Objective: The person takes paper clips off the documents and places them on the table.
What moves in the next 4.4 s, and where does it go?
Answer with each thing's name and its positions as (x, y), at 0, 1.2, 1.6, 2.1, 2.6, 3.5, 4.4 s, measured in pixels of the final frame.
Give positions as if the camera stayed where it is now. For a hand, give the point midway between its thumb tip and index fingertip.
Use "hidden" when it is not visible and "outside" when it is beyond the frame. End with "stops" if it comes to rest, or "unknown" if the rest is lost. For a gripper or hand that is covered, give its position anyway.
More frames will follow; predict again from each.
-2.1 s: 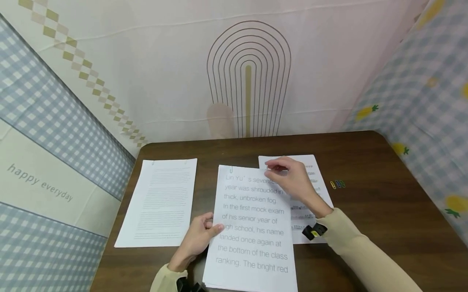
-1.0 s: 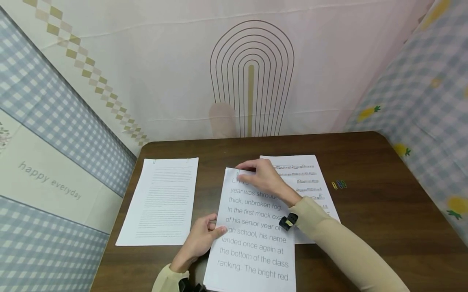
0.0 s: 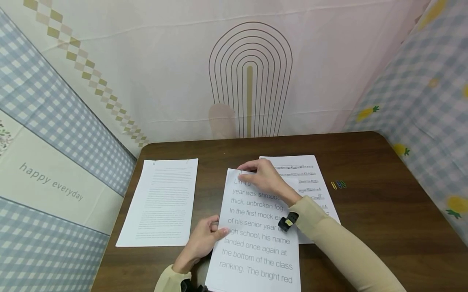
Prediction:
large-print text document: (257, 230) (258, 229) (258, 231) (257, 232) (252, 227) (237, 211) (228, 204)
green paper clip: (240, 173) (241, 170) (242, 167) (249, 161) (267, 160) (309, 166) (341, 172)
left hand: (232, 226) (233, 226) (233, 227) (233, 227) (226, 223) (213, 211) (206, 205)
right hand: (239, 174) (242, 171) (243, 168) (250, 163) (268, 160) (309, 165) (342, 170)

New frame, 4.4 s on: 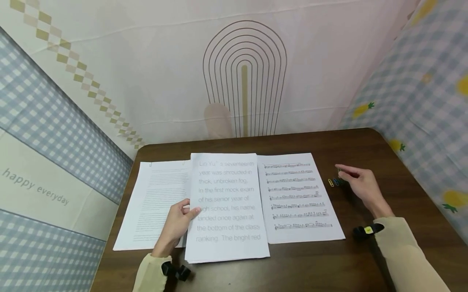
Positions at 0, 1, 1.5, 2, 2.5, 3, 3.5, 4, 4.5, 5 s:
large-print text document: (226, 204) (224, 197) (225, 195) (230, 192) (233, 191) (232, 191) (233, 193) (225, 201) stops
green paper clip: (338, 170) (344, 179) stops
left hand: (203, 206) (199, 200) (199, 199) (200, 198) (203, 196) (203, 194) (201, 199) (196, 195) (167, 192) (140, 198)
right hand: (339, 167) (347, 178) (348, 180) (347, 174) (325, 176) (321, 179) (319, 181) (316, 183) (301, 190) (263, 204)

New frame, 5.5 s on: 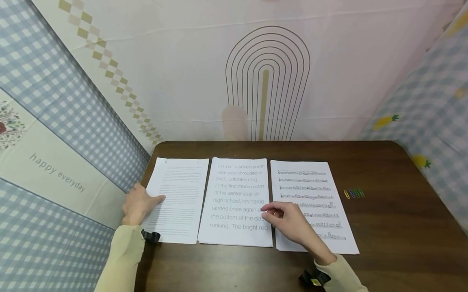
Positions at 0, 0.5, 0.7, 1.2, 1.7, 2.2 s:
small-print text document: (174, 199) (174, 199) (170, 198) (158, 194) (159, 185) (209, 202)
green paper clip: (166, 161) (166, 160) (161, 160) (145, 149) (134, 137) (190, 147)
left hand: (154, 195) (154, 194) (148, 194) (134, 191) (136, 185) (186, 196)
right hand: (264, 213) (264, 214) (264, 214) (265, 216) (267, 214) (272, 193)

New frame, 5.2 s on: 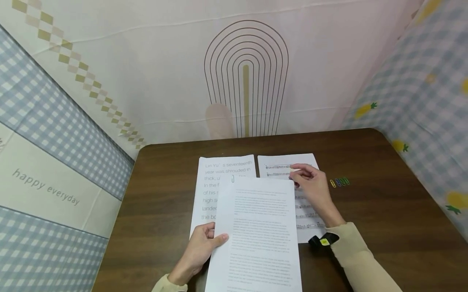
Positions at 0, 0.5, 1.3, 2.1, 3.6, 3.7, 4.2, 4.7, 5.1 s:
yellow paper clip: hidden (314, 175) (349, 178) stops

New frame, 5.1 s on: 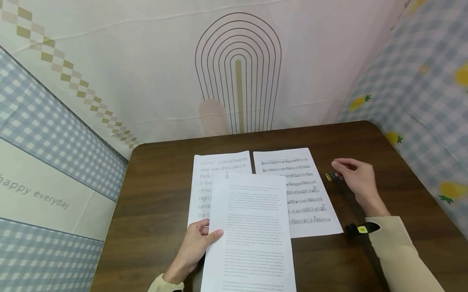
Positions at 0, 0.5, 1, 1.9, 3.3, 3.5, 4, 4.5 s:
green paper clip: (227, 175) (228, 176) (232, 176) (237, 177) (238, 177) (238, 177) (239, 176) (240, 172)
right hand: (335, 161) (307, 156) (267, 168) (240, 178) (239, 179) (239, 178) (239, 177) (241, 172)

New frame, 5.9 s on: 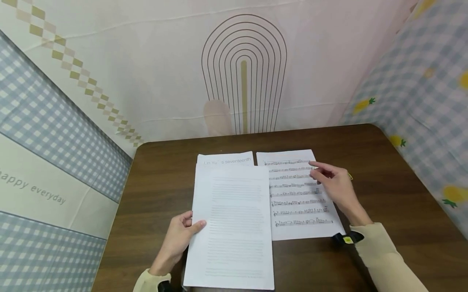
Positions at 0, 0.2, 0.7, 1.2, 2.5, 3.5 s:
small-print text document: (231, 223) (226, 220) (225, 220) (221, 221) (175, 206) (152, 198)
green paper clip: (311, 168) (322, 168) (346, 168) (355, 170) (354, 175) (353, 175)
left hand: (207, 219) (202, 218) (201, 218) (197, 217) (153, 207) (129, 196)
right hand: (311, 166) (324, 167) (347, 165) (356, 168) (356, 173) (358, 174)

